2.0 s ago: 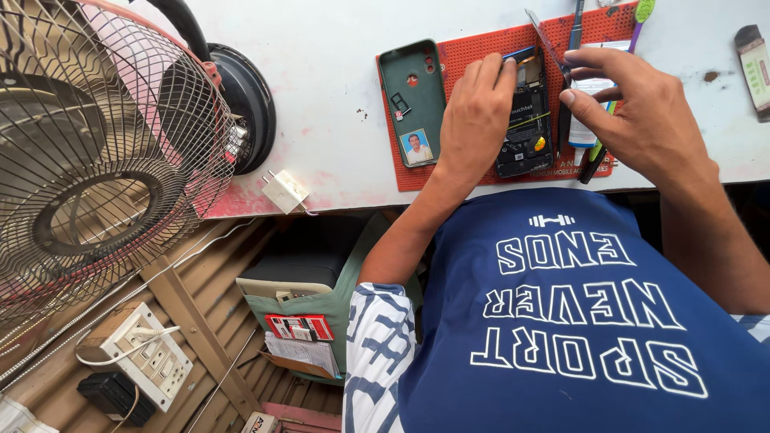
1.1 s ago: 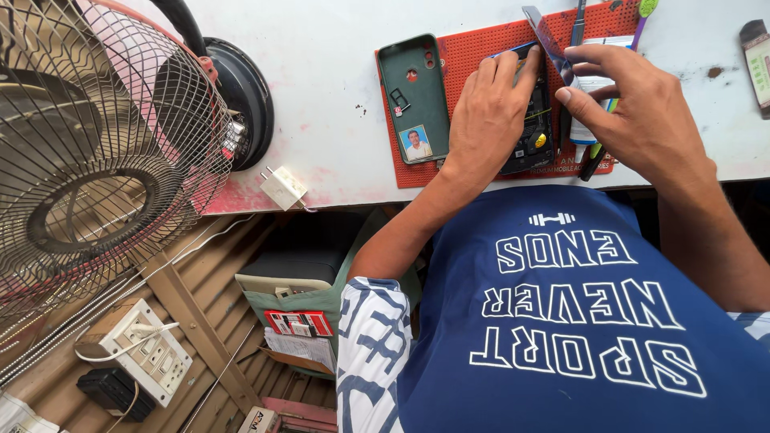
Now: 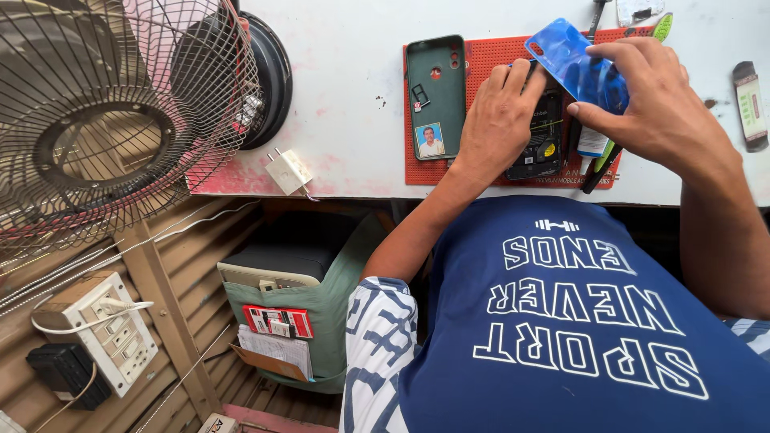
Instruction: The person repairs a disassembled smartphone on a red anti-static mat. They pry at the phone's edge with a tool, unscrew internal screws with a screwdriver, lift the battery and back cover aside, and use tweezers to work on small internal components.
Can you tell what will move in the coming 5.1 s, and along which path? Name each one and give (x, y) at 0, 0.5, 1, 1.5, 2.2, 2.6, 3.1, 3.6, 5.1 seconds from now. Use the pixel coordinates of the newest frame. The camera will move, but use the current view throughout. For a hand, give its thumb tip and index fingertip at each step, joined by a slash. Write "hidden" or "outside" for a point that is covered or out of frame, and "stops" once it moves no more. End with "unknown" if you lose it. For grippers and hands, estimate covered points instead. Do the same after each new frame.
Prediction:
blue phone back cover: (580, 70) (585, 75) (586, 50) stops
dark precision screwdriver: (596, 19) (596, 19) (605, 21) (612, 23) (556, 54) (557, 54) (555, 69) (559, 72) (556, 65)
left hand: (522, 102)/(539, 64) (515, 103)/(531, 70) (516, 116)/(543, 77) (541, 126)/(553, 85) (548, 118)/(556, 72) (550, 122)/(553, 76) (540, 132)/(534, 96) (530, 142)/(530, 110) (535, 155)/(528, 126)
right hand: (576, 115)/(599, 56) (599, 76)/(612, 40) (619, 18)/(612, 14) (680, 4)/(667, 15) (584, 52)/(605, 42) (585, 53)/(604, 43) (560, 77)/(586, 68) (562, 74)/(593, 65) (557, 77)/(593, 67)

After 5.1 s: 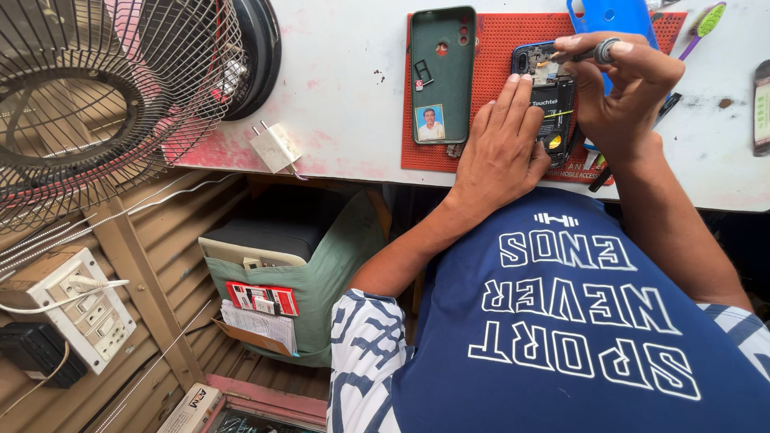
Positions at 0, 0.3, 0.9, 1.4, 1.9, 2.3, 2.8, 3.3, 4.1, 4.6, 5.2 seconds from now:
dark precision screwdriver: (585, 55) (570, 70) (552, 84) (554, 83) (555, 82) (549, 85) (545, 86) (563, 78) (562, 78) (542, 79) (542, 80)
left hand: (538, 145)/(534, 113) (535, 144)/(533, 115) (536, 143)/(534, 115) (537, 142)/(534, 110) (538, 140)/(534, 113) (520, 111)/(514, 89) (521, 112)/(520, 80) (528, 115)/(519, 79) (534, 116)/(529, 75) stops
right hand: (573, 63)/(617, 56) (560, 74)/(600, 65) (535, 95)/(574, 84) (540, 89)/(583, 76) (544, 84)/(586, 74) (550, 80)/(577, 78) (551, 85)/(576, 86) (561, 76)/(594, 74) (559, 80)/(592, 78) (543, 84)/(564, 78) (537, 60)/(565, 61)

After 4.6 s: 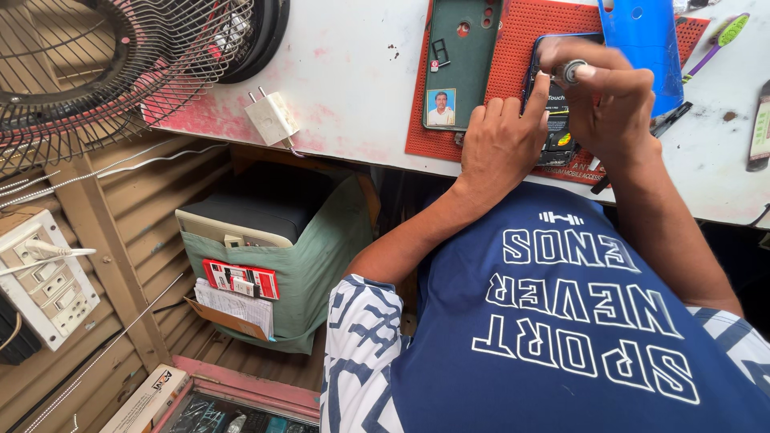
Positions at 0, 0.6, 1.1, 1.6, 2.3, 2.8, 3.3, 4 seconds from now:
dark precision screwdriver: (565, 75) (567, 75) (607, 29) (597, 36) (568, 98) stops
left hand: (542, 116)/(543, 73) (544, 113)/(543, 71) (551, 96)/(542, 49) (543, 94)/(538, 51) (522, 49)/(526, 42) (528, 51)/(529, 42) (523, 53)/(524, 44) (530, 46)/(526, 44)
right hand: (563, 81)/(590, 75) (563, 54)/(596, 57) (609, 27)/(662, 28) (589, 35)/(636, 32) (560, 97)/(562, 84) (568, 98)/(570, 80) stops

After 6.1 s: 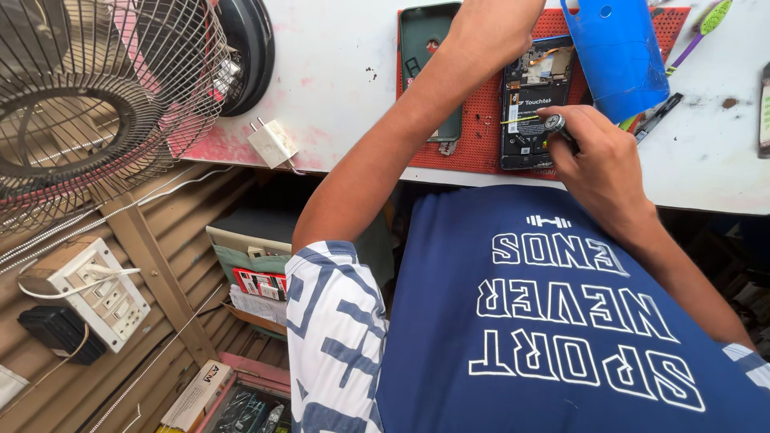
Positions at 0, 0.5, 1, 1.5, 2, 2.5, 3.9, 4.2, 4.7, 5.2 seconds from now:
dark precision screwdriver: (563, 132) (567, 130) (566, 135) (569, 133) (564, 132) (569, 131) (599, 92) (567, 66) (524, 16) (521, 24)
right hand: (557, 136)/(546, 112) (560, 133)/(552, 113) (560, 137)/(552, 113) (563, 138)/(555, 112) (559, 136)/(551, 111) (562, 135)/(555, 111) (584, 89)/(577, 75) (563, 67)/(552, 50) (518, 32)/(534, 17) (522, 40)/(544, 28)

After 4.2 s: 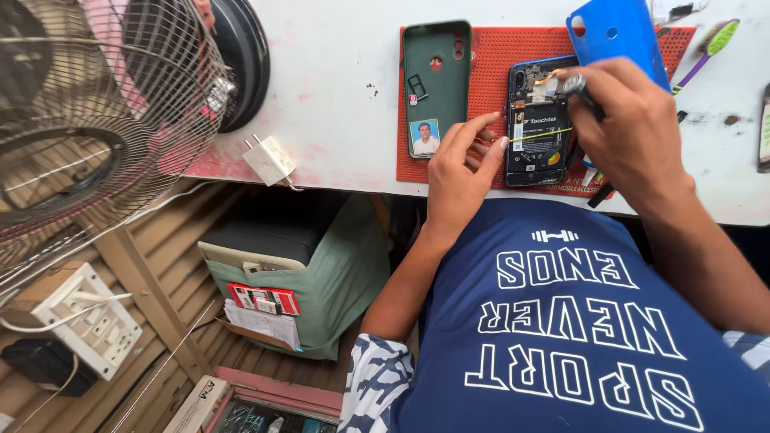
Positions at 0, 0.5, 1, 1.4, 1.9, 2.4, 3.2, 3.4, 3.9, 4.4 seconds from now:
dark precision screwdriver: (584, 95) (536, 40) (530, 46) (535, 56) (549, 50) (545, 50) (560, 51) (566, 52) (555, 61) (525, 101)
left hand: (505, 139)/(496, 112) (531, 149)/(521, 91) (509, 152)/(521, 100) (513, 149)/(520, 102) (517, 148)/(519, 102) (516, 148)/(523, 104) stops
right hand: (579, 95)/(568, 79) (530, 57)/(546, 42) (532, 62)/(553, 50) (545, 60)/(548, 45) (542, 70)/(523, 53) (541, 71)/(534, 56) (544, 34)/(541, 26) (539, 56)/(579, 38) (518, 71)/(573, 53) (519, 106)/(546, 97)

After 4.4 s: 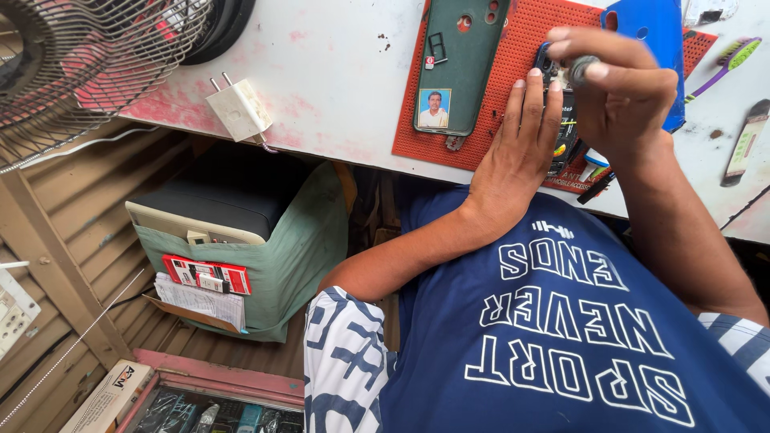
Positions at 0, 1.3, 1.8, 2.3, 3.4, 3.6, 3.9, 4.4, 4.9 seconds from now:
dark precision screwdriver: (577, 72) (698, 51) (734, 73) (632, 138) (573, 130) (575, 133) (574, 135) (581, 131) (586, 134)
left hand: (524, 130)/(551, 80) (557, 166)/(560, 78) (562, 141)/(559, 68) (494, 135)/(496, 112) (548, 151)/(551, 118) (528, 151)/(522, 132) (516, 150)/(505, 143) (525, 165)/(524, 140) (528, 171)/(532, 134)
right hand: (564, 79)/(607, 70) (722, 36)/(762, 13) (711, 92)/(760, 64) (629, 132)/(626, 116) (578, 133)/(576, 97) (580, 137)/(579, 95) (578, 135)/(578, 93) (588, 135)/(579, 93) (592, 135)/(583, 96)

